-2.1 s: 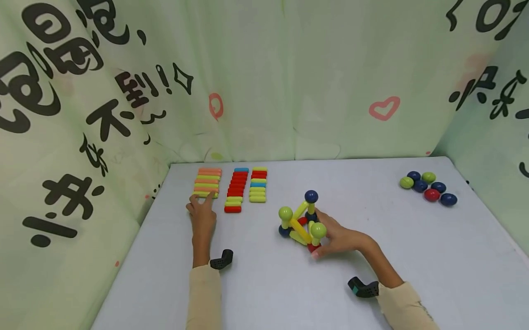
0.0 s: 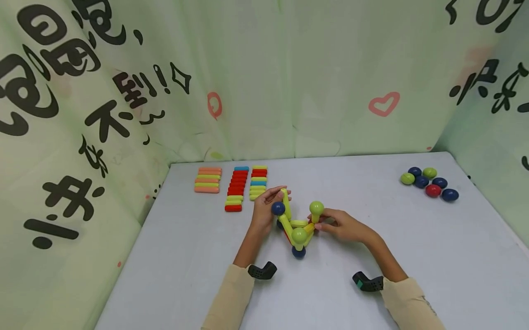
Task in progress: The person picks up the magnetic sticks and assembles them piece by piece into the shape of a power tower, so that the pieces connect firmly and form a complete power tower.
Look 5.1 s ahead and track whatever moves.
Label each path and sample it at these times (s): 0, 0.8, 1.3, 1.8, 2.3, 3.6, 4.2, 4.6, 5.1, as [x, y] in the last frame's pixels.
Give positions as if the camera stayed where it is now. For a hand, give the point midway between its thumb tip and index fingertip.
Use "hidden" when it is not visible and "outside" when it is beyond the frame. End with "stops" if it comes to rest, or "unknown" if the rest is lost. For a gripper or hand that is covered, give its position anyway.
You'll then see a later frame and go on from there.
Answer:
magnetic stick and ball tower: [298, 229] [298, 228] [298, 227] [299, 227] [300, 226] [303, 218] stops
long lime stick: [286, 204] [288, 203] [297, 210] [299, 210] [300, 212] [305, 205] stops
short red stick: [233, 208] [233, 208] [233, 208] [233, 208] [233, 208] [252, 193] [281, 182] [287, 182] [303, 196]
left hand: [290, 188] [288, 213] [295, 216] [297, 215] [297, 216] [261, 194] [289, 181] [293, 181] [308, 197]
right hand: [318, 221] [319, 219] [320, 218] [319, 217] [319, 219] [321, 220] [327, 205] [325, 197] [323, 197]

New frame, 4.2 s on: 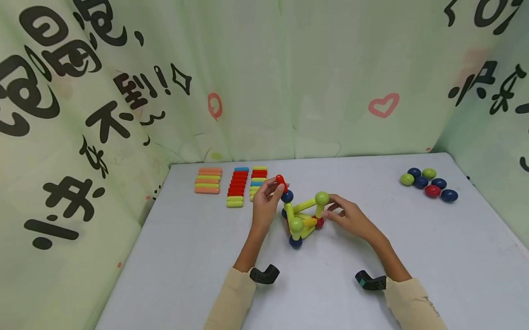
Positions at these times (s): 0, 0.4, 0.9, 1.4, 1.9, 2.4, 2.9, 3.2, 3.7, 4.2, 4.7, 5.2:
magnetic stick and ball tower: [303, 218] [303, 218] [302, 219] [301, 219] [302, 219] [308, 214] [308, 214] [308, 214] [308, 213] [308, 214] [310, 207] [308, 206]
long lime stick: [305, 205] [306, 205] [305, 206] [303, 208] [305, 210] [310, 206] [311, 206] [310, 206] [311, 206] [311, 206] [315, 202] [314, 202]
short red stick: [281, 182] [288, 182] [303, 197] [302, 199] [303, 201] [312, 197] [312, 197] [312, 197] [312, 197] [313, 197] [319, 193] [316, 193]
short lime stick: [235, 204] [235, 204] [235, 204] [235, 204] [234, 206] [269, 194] [292, 200] [292, 200] [294, 204] [295, 204] [299, 195] [300, 192]
short lime stick: [258, 199] [258, 199] [258, 199] [258, 199] [258, 199] [258, 199] [258, 199] [258, 199] [258, 199] [258, 199] [264, 198] [291, 195]
left hand: [289, 181] [293, 182] [308, 198] [287, 190] [245, 205] [277, 193] [298, 199] [299, 199] [300, 203] [263, 197] [272, 198] [296, 196]
right hand: [327, 206] [326, 197] [323, 198] [319, 214] [320, 225] [323, 225] [322, 224] [322, 225] [322, 225] [322, 226] [323, 223] [323, 220]

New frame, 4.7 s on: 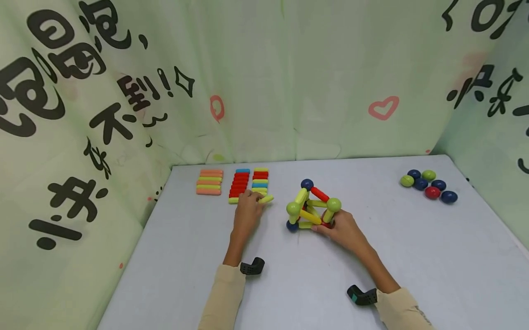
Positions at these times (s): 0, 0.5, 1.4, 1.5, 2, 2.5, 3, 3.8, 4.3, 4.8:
magnetic stick and ball tower: [311, 208] [309, 207] [309, 208] [309, 209] [306, 207] [306, 207] [306, 208] [306, 207] [305, 205] [306, 195]
short red stick: [320, 194] [317, 194] [316, 195] [315, 195] [314, 196] [314, 196] [313, 195] [314, 195] [313, 193] [315, 184]
short lime stick: [301, 196] [301, 193] [301, 191] [301, 192] [298, 194] [298, 194] [298, 195] [298, 195] [297, 194] [299, 184]
short lime stick: [265, 199] [293, 195] [309, 207] [308, 207] [307, 207] [307, 207] [307, 208] [307, 207] [306, 206] [307, 195]
short lime stick: [233, 201] [233, 201] [233, 201] [233, 201] [233, 201] [239, 200] [255, 195] [306, 172] [304, 171] [307, 163]
left hand: [273, 200] [297, 197] [311, 207] [311, 207] [279, 192] [249, 201] [263, 195] [312, 171] [310, 170] [270, 193]
right hand: [324, 224] [324, 221] [331, 208] [329, 208] [324, 220] [323, 226] [322, 223] [318, 221] [317, 218] [319, 209]

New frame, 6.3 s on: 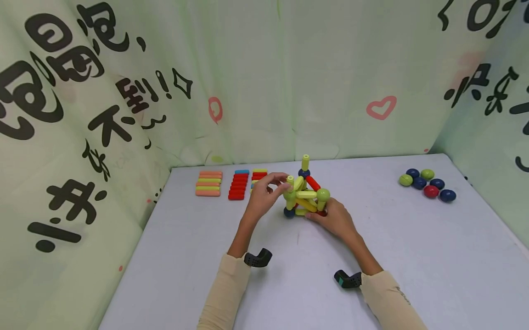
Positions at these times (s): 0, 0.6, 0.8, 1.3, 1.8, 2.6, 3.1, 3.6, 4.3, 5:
short red stick: [313, 183] [325, 184] [321, 187] stops
short lime stick: [298, 183] [311, 179] [309, 180] stops
short lime stick: [305, 162] [326, 161] [326, 164] [324, 167] stops
short lime stick: [290, 182] [299, 174] [294, 172] [291, 169] [292, 169] [291, 169] [291, 169] [291, 169] [292, 169] [292, 176]
short lime stick: hidden [261, 192] [263, 196] [297, 182] [312, 190] [312, 190] [311, 190] [312, 190] [312, 190] [321, 193]
lime ball: [406, 181] [406, 181] [406, 181] [406, 181] [406, 181] [404, 179] [388, 184] [345, 154] [328, 155] [324, 156]
left hand: [294, 179] [269, 195] [272, 198] [304, 183] [318, 190] [299, 180] [307, 186] stops
right hand: [319, 209] [324, 205] [320, 205] [317, 205] [317, 205] [403, 173] [386, 181] [349, 153] [333, 155] [399, 161]

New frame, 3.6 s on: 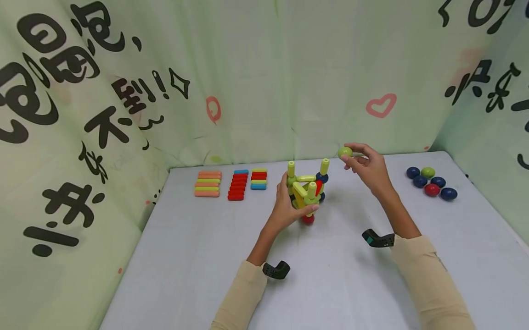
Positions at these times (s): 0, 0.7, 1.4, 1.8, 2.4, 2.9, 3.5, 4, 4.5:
short lime stick: [300, 190] [300, 189] [305, 195] [308, 198] [308, 196] [308, 197] [309, 197] [309, 197] [315, 197]
short lime stick: [324, 167] [324, 167] [322, 167] [317, 168] [308, 166] [308, 165] [307, 166] stops
short lime stick: [291, 169] [291, 169] [292, 176] [292, 183] [291, 185] [291, 184] [291, 187] [292, 187] [300, 190]
short lime stick: [312, 190] [312, 190] [321, 193] [328, 192] [327, 186] [327, 186] [328, 186] [327, 188] [332, 183]
lime ball: [345, 153] [327, 155] [324, 155] [318, 155] [309, 154] [309, 153] [307, 153] stops
red ball: [431, 190] [431, 190] [431, 190] [430, 187] [429, 198] [398, 186] [336, 170] [330, 174] [335, 170]
left hand: [307, 186] [307, 186] [308, 190] [309, 194] [306, 195] [305, 195] [305, 196] [305, 196] [311, 200]
right hand: [349, 153] [332, 155] [399, 160] [429, 183] [431, 194] [399, 182] [340, 169] [334, 172] [404, 169]

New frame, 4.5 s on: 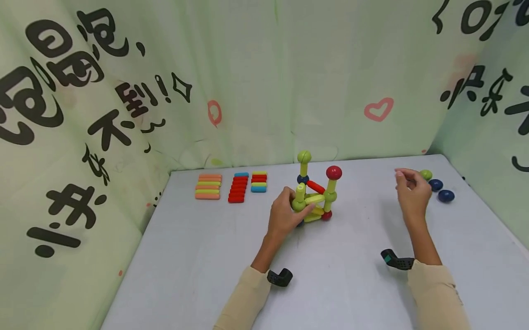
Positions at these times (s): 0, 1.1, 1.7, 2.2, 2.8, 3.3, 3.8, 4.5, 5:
short red stick: [316, 187] [317, 188] [317, 188] [311, 182] hidden hidden hidden hidden [298, 187]
short lime stick: [303, 170] [303, 173] [302, 172] [295, 172] [295, 172] [295, 172] [295, 171] [294, 172] [288, 178]
short lime stick: [300, 192] [305, 195] [305, 194] [310, 194] [310, 194] [310, 194] [310, 194] [310, 194] [309, 198]
short lime stick: [331, 185] [335, 184] [334, 183] hidden hidden [327, 174] [327, 174] [327, 173] [320, 175]
lime ball: [304, 157] [304, 160] [303, 160] [295, 159] [295, 160] [294, 159] [294, 160] [294, 159] [287, 165]
red ball: [334, 172] [337, 171] [337, 171] [330, 161] [329, 161] [329, 161] [329, 162] [329, 162] [321, 162]
dark blue ball: [446, 195] [445, 196] [384, 176] [332, 175] [312, 180] [311, 180] [312, 180] [311, 181] [310, 186]
long salmon stick: [207, 196] [207, 196] [207, 196] [207, 196] [207, 196] [207, 196] [207, 197] [206, 199] [234, 177]
left hand: [311, 202] [308, 191] [313, 192] [311, 189] [310, 190] [261, 185] [218, 197] [216, 198] [242, 173]
right hand: [402, 171] [442, 188] [386, 170] [337, 175] [321, 178] [340, 182] [320, 199] [320, 204] [316, 208]

